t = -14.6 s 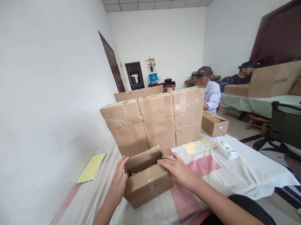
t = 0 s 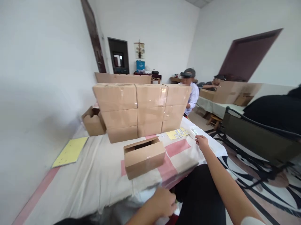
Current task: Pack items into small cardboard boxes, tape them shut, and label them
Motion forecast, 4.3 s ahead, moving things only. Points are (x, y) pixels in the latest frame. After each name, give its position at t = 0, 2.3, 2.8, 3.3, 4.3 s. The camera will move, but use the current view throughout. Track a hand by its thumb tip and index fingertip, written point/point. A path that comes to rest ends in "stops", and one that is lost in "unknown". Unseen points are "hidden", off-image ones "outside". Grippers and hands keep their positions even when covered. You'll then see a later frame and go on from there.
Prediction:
small brown cardboard box with label: (144, 157) (144, 157) (147, 150) stops
left hand: (179, 209)/(175, 205) (146, 174)/(148, 176) unknown

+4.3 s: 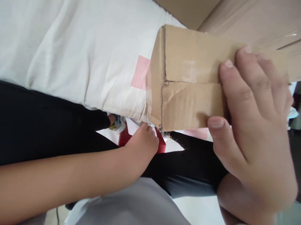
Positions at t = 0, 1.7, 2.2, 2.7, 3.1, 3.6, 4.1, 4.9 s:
small brown cardboard box with label: (209, 81) (201, 80) (200, 79) (198, 81) (198, 81) (199, 81) (265, 76) outside
right hand: (213, 116)/(219, 60) (212, 118)/(221, 63) (211, 116)/(220, 62) (212, 118)/(251, 36) unknown

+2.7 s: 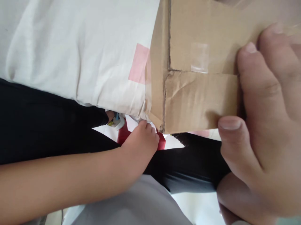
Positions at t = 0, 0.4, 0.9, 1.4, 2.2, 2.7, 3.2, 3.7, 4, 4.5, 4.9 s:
small brown cardboard box with label: (214, 69) (213, 70) (214, 70) (267, 70) (299, 117) (267, 119) (243, 115) (226, 107) (223, 102) (218, 102) (214, 96)
left hand: (152, 143)/(154, 140) (162, 148)/(169, 141) (167, 184)/(161, 181) (199, 175)/(209, 179) unknown

